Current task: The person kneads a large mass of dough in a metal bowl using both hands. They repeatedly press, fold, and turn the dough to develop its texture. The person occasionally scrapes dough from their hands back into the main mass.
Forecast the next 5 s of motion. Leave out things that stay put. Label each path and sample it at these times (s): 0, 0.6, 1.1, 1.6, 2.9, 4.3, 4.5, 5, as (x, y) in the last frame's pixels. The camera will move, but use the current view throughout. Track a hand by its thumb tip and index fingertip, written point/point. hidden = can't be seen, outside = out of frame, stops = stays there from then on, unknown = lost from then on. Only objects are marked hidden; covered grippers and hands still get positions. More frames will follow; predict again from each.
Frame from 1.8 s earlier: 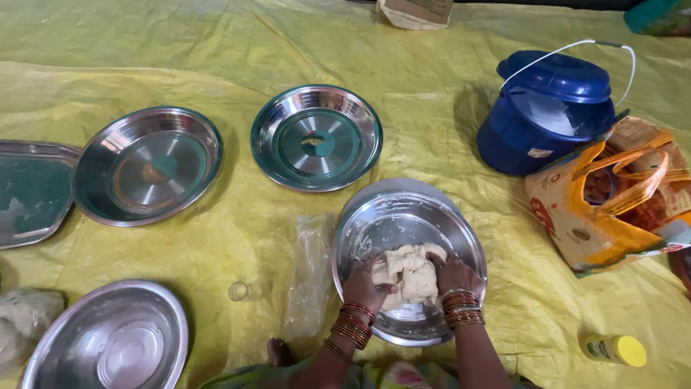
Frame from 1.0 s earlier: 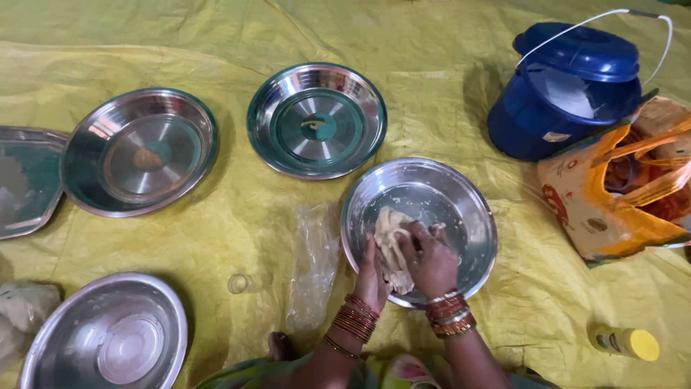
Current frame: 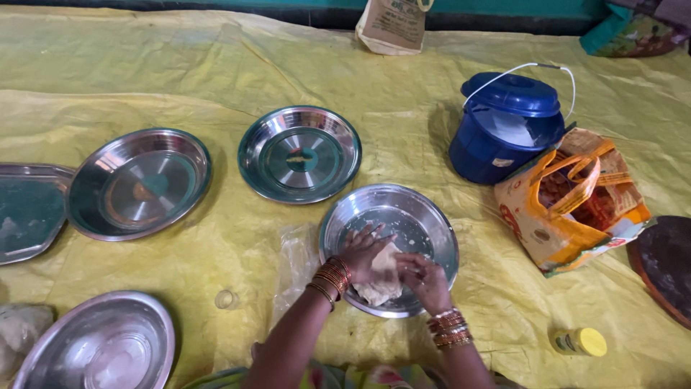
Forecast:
large lump of dough: (380, 274) (373, 264) (379, 248) (385, 267) (377, 257) (373, 255) (375, 255) (368, 275)
left hand: (397, 281)/(396, 232) (366, 285)/(374, 234) (371, 233)/(373, 208) (379, 251)/(381, 235) (356, 258)/(371, 234) (366, 238)/(362, 216) (367, 238)/(362, 224) (367, 297)/(349, 260)
right hand: (393, 278)/(394, 256) (366, 286)/(380, 228) (381, 242)/(392, 221) (385, 257)/(389, 239) (384, 266)/(390, 239) (374, 241)/(397, 232) (378, 244)/(398, 231) (374, 276)/(384, 246)

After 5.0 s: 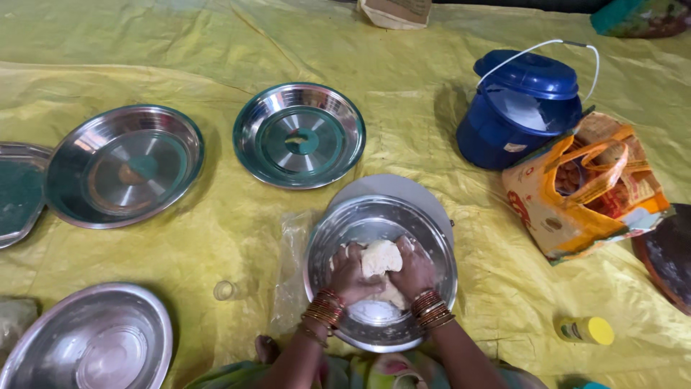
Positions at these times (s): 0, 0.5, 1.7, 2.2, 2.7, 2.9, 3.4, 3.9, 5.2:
large lump of dough: (381, 266) (376, 256) (370, 239) (373, 244) (377, 260) (377, 246) (377, 267) (370, 250) (385, 268)
left hand: (381, 288)/(362, 250) (379, 270)/(367, 219) (360, 229)/(356, 207) (366, 244)/(353, 221) (369, 250)/(364, 236) (371, 252)/(364, 241) (372, 298)/(375, 229) (365, 259)/(364, 228) (383, 287)/(360, 234)
right hand: (386, 267)/(398, 236) (382, 267)/(388, 245) (372, 239)/(390, 214) (376, 242)/(391, 216) (381, 263)/(389, 233) (388, 265)/(397, 238) (381, 300)/(389, 230) (375, 264)/(386, 225) (390, 268)/(392, 230)

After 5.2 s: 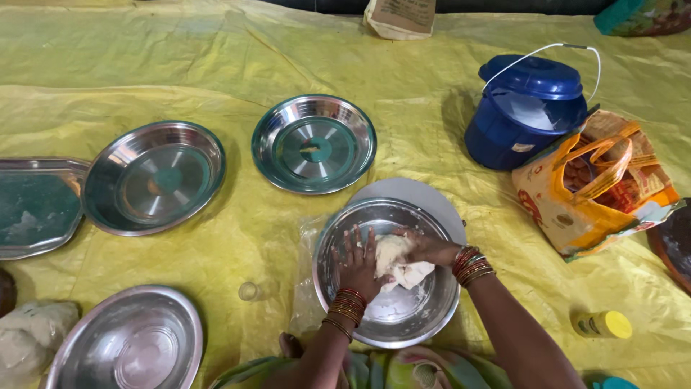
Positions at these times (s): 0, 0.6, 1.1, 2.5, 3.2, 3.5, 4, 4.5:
large lump of dough: (396, 261) (385, 239) (382, 246) (387, 245) (392, 251) (391, 253) (396, 251) (391, 220)
left hand: (395, 280)/(370, 230) (391, 276)/(355, 238) (384, 272)/(359, 232) (357, 232)/(367, 242) (395, 299)/(385, 236) (389, 300)/(386, 240) (392, 294)/(387, 273) (417, 303)/(405, 294)
right hand: (401, 261)/(401, 225) (360, 220)/(374, 226) (382, 266)/(384, 240) (390, 228)/(397, 223) (394, 231)/(401, 224) (393, 235)/(400, 226) (411, 258)/(411, 245) (397, 257)/(396, 257)

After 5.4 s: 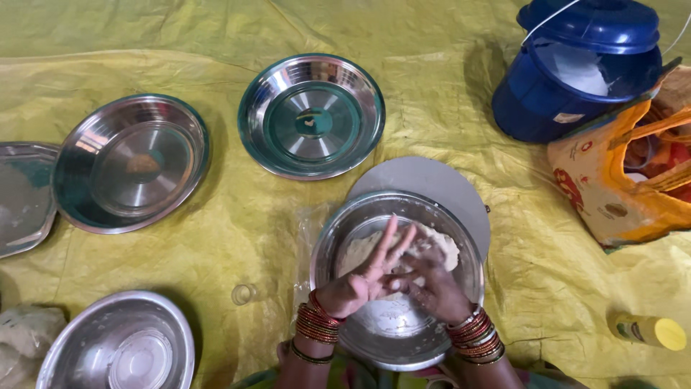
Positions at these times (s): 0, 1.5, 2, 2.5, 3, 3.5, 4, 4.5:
left hand: (348, 274)/(390, 217) (319, 244)/(336, 206) (372, 262)/(410, 242) (393, 280)/(380, 223) (357, 235)/(355, 202) (354, 252)/(388, 214) (375, 233)/(420, 233) (387, 252)/(418, 241)
right hand: (396, 279)/(390, 261) (403, 279)/(387, 259) (397, 250)/(406, 205) (426, 256)/(397, 222) (389, 292)/(372, 258) (385, 308)/(379, 245) (412, 248)/(399, 294) (411, 246)/(401, 266)

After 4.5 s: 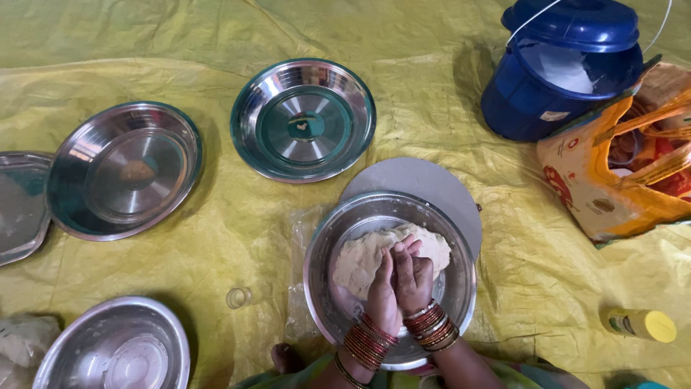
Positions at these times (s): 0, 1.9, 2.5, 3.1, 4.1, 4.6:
left hand: (381, 253)/(412, 241) (380, 260)/(416, 244) (392, 268)/(389, 235) (423, 275)/(411, 231) (401, 293)/(380, 222) (382, 267)/(374, 230)
right hand: (405, 246)/(396, 267) (404, 247)/(403, 208) (393, 268)/(394, 229) (425, 249)/(393, 223) (406, 299)/(405, 220) (392, 260)/(404, 217)

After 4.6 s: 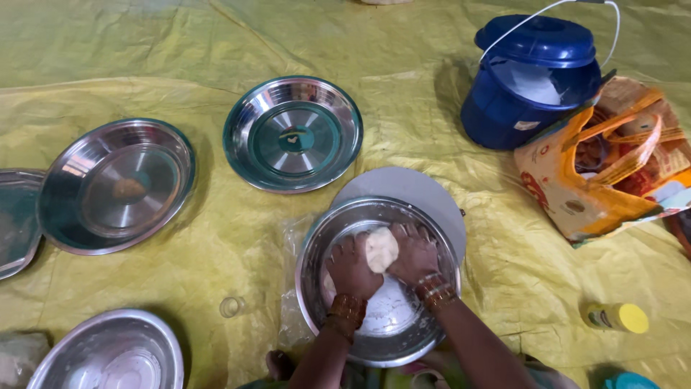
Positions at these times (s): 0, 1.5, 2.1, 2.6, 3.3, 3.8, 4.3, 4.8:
large lump of dough: (378, 257) (374, 261) (392, 249) (373, 260) (362, 259) (399, 237) (432, 234) (382, 266)
steel mixing bowl with flour traces: (378, 281) (390, 289) (381, 275) (385, 273) (388, 271) (383, 274) (385, 269) (386, 269)
left hand: (374, 271)/(365, 236) (315, 268)/(310, 264) (313, 267)/(308, 259) (316, 269)/(309, 248) (318, 271)/(311, 242) stops
right hand: (383, 264)/(393, 223) (395, 268)/(407, 224) (391, 248)/(376, 223) (345, 286)/(340, 256) (338, 281)/(365, 234) (401, 227)/(416, 207) (443, 244)/(461, 214) (377, 287)/(395, 222)

